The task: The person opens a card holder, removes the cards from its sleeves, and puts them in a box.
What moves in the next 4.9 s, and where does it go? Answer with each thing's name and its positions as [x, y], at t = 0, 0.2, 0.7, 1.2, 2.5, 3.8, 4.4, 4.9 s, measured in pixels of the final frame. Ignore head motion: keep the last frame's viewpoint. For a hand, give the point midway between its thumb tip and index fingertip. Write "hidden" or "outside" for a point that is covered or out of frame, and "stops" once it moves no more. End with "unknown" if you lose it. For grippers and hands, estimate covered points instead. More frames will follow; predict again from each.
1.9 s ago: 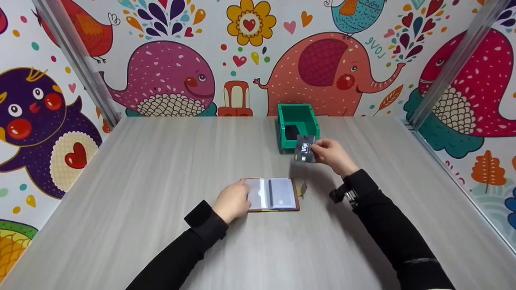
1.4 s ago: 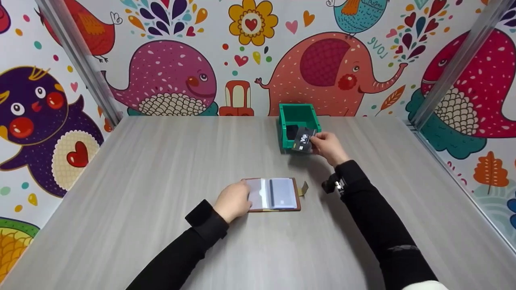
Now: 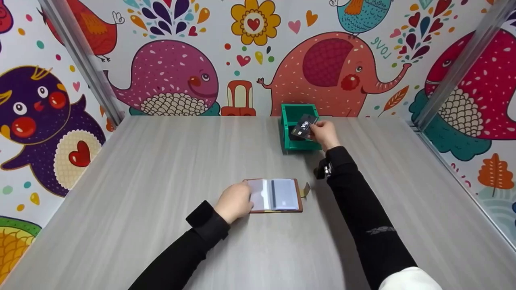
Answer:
black VIP card: [304, 126] [297, 133] stops
right hand: [312, 129] [311, 128] [312, 127] [311, 131] [294, 168] [289, 187] [288, 192] [288, 195]

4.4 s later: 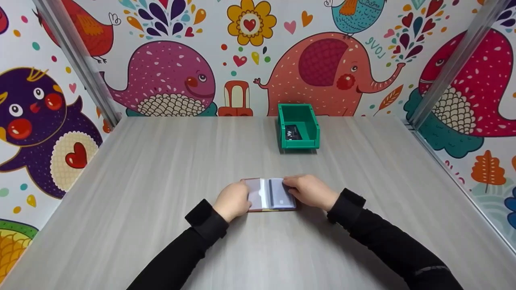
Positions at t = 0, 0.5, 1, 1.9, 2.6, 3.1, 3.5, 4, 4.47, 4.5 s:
left hand: [246, 205] [247, 205] [246, 205] [250, 202] [269, 207] [269, 209] [269, 208] [268, 206] [263, 205] [262, 205]

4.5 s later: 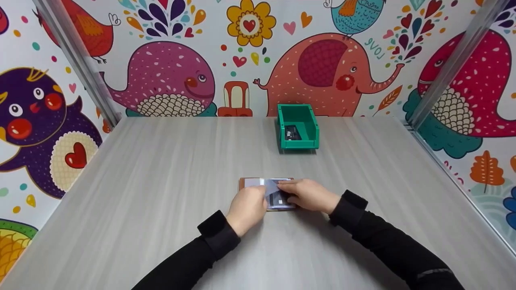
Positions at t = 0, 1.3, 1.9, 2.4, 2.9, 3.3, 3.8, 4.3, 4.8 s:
left hand: [261, 205] [248, 196] [243, 198] stops

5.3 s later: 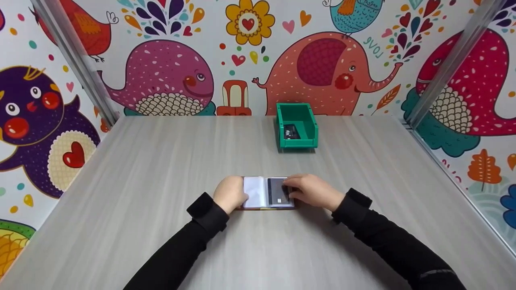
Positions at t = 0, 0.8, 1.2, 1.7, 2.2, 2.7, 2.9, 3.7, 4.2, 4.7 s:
left hand: [242, 198] [243, 198] [242, 198] [244, 194] [262, 188] [266, 190] stops

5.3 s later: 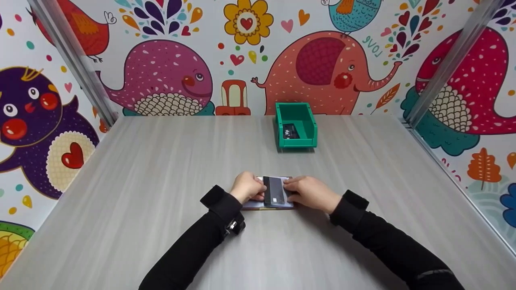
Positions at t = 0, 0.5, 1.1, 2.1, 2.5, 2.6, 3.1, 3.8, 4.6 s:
black chip card: [273, 190] [272, 190] [272, 190] [260, 190] [259, 191] [258, 190] [257, 188] [261, 180] [268, 179]
left hand: [264, 192] [263, 192] [264, 191] [254, 191] [252, 191] [251, 191] [250, 189] [253, 181] [261, 180]
right hand: [285, 197] [285, 197] [285, 197] [285, 197] [285, 197] [285, 197] [285, 197] [285, 196] [283, 182]

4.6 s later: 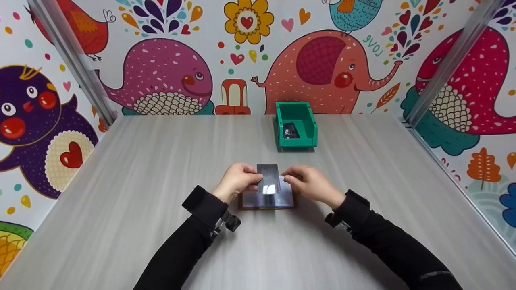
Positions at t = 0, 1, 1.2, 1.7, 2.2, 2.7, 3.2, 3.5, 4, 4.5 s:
black chip card: [268, 179] [279, 182] [278, 181] [285, 177] [292, 171] [300, 161] [300, 149] [300, 141] [299, 132] [299, 127]
left hand: [261, 180] [270, 183] [270, 183] [261, 179] [244, 185] [244, 194] stops
right hand: [283, 182] [284, 183] [285, 183] [291, 180] [299, 172] [306, 162] [307, 151] [306, 144] [307, 135] [309, 130]

